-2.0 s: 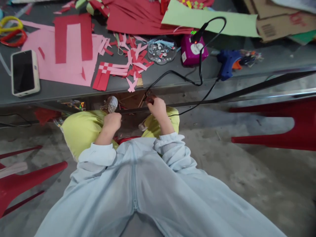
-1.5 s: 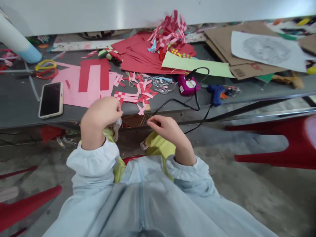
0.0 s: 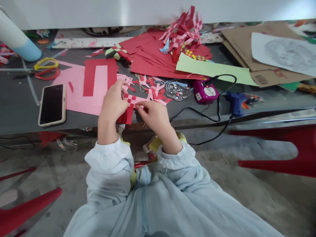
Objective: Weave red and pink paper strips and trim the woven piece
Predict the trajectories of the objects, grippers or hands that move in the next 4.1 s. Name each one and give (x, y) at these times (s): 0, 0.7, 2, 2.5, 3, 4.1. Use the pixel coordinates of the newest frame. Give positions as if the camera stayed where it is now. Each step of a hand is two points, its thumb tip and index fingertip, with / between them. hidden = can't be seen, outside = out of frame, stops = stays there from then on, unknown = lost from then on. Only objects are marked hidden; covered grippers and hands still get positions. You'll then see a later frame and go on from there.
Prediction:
red and pink woven paper piece: (129, 105) (134, 103) (135, 104) (134, 104) (133, 102) (129, 98)
left hand: (123, 100)/(129, 85) (126, 98)/(127, 78) (128, 98)/(131, 79) (129, 98)/(130, 79) (126, 98)/(128, 79) (121, 97)/(124, 79)
right hand: (139, 105)/(136, 105) (147, 84)/(143, 95) (150, 98)/(151, 101) (149, 100)/(151, 98) (166, 83)/(167, 88) (153, 111)/(154, 111)

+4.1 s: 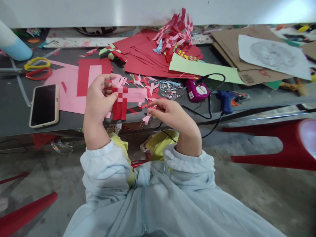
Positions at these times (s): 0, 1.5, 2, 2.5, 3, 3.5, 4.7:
red and pink woven paper piece: (123, 98) (128, 103) (126, 100) (127, 101) (126, 100) (122, 89) (120, 81)
left hand: (115, 97)/(117, 79) (121, 100)/(127, 83) (117, 98)/(120, 81) (118, 100)/(122, 82) (121, 96)/(122, 80) (114, 87)/(110, 74) (111, 71)/(103, 70)
right hand: (148, 110)/(149, 110) (137, 95)/(136, 97) (160, 78)/(160, 81) (139, 99)/(137, 100) (141, 98)/(138, 100) (137, 106)/(136, 108) (131, 122)/(134, 123)

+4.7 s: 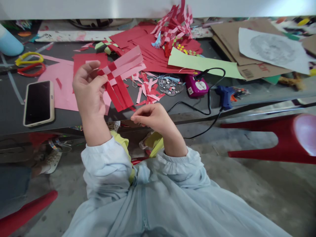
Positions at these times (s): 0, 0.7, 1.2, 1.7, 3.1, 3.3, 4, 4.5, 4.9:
red and pink woven paper piece: (117, 77) (113, 77) (105, 76) (105, 76) (112, 80) (115, 81) (133, 102) (131, 98) (118, 82)
small pink paper scrap: hidden (169, 105) (175, 112) hidden hidden hidden hidden hidden hidden
left hand: (107, 65)/(98, 65) (103, 71)/(94, 67) (94, 79)/(88, 68) (92, 88)/(87, 67) (101, 88)/(99, 71) (104, 90)/(101, 72) (125, 99)/(127, 85) (124, 95)/(121, 80) (109, 88)/(100, 71)
right hand: (129, 120)/(132, 120) (192, 86)/(186, 89) (176, 108)/(176, 108) (141, 142)/(140, 144) (129, 130)/(133, 134) (126, 131)/(133, 125) (131, 106)/(137, 119) (138, 107)/(135, 111) (137, 115)/(135, 116)

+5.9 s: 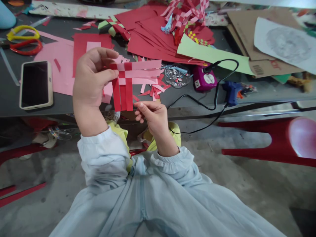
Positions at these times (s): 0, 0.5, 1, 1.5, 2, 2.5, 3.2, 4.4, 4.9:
red and pink woven paper piece: (127, 78) (110, 61) (91, 50) (114, 65) (126, 81) (117, 69) (106, 58) (110, 59) (125, 71)
left hand: (116, 80)/(116, 57) (96, 70)/(91, 49) (77, 59)/(64, 50) (96, 68)/(91, 52) (112, 82)/(113, 59) (103, 75)/(101, 53) (88, 67)/(80, 52) (93, 66)/(84, 49) (112, 70)/(106, 56)
right hand: (137, 103)/(134, 105) (132, 124)/(135, 123) (128, 128)/(130, 130) (133, 123)/(134, 124) (129, 108)/(133, 115) (128, 120)/(130, 125) (138, 128)/(136, 127) (165, 121)/(167, 131) (153, 116)/(162, 126)

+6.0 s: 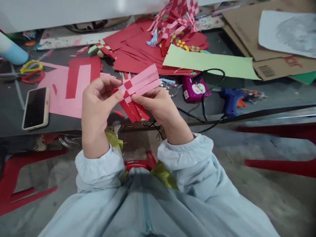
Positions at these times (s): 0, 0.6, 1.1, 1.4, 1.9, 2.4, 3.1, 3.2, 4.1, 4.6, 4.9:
red and pink woven paper piece: (135, 93) (137, 90) (133, 98) (133, 91) (117, 79) (123, 82) (118, 83) (118, 84) (100, 76) (111, 83) (117, 86)
left hand: (127, 90)/(119, 86) (130, 87)/(124, 91) (106, 73)/(117, 100) (125, 90)/(120, 102) (109, 82)/(107, 95) (116, 85)/(113, 95) (114, 83)/(111, 90) (116, 85)/(112, 89) (100, 81)/(94, 86) (112, 85)/(106, 90) (119, 88)/(110, 94)
right hand: (131, 97)/(131, 99) (133, 93)/(133, 96) (133, 95)/(128, 92) (134, 97)/(128, 97) (136, 84)/(128, 90) (125, 100)/(131, 106) (125, 110)/(130, 104) (125, 112)/(129, 105) (127, 120)/(126, 114) (124, 112)/(127, 110) (123, 110)/(131, 112)

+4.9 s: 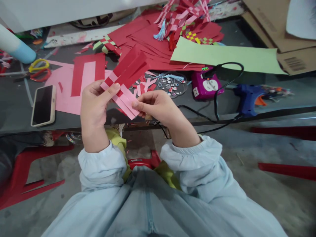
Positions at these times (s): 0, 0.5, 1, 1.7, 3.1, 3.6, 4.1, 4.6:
red and pink woven paper piece: (121, 83) (112, 78) (107, 79) (105, 77) (141, 92) (141, 93) (146, 94) (144, 93)
left hand: (123, 85)/(113, 91) (112, 82)/(104, 87) (106, 82)/(99, 83) (105, 80)/(99, 83) (140, 93)/(132, 92) (140, 95)/(132, 96) (145, 97)/(136, 100) (144, 94)/(135, 97)
right hand: (127, 108)/(135, 110) (130, 111)/(135, 112) (134, 128)/(136, 128) (141, 134)/(153, 139) (141, 94)/(141, 97) (149, 82)/(154, 94) (143, 93)/(145, 96) (146, 90)/(147, 98)

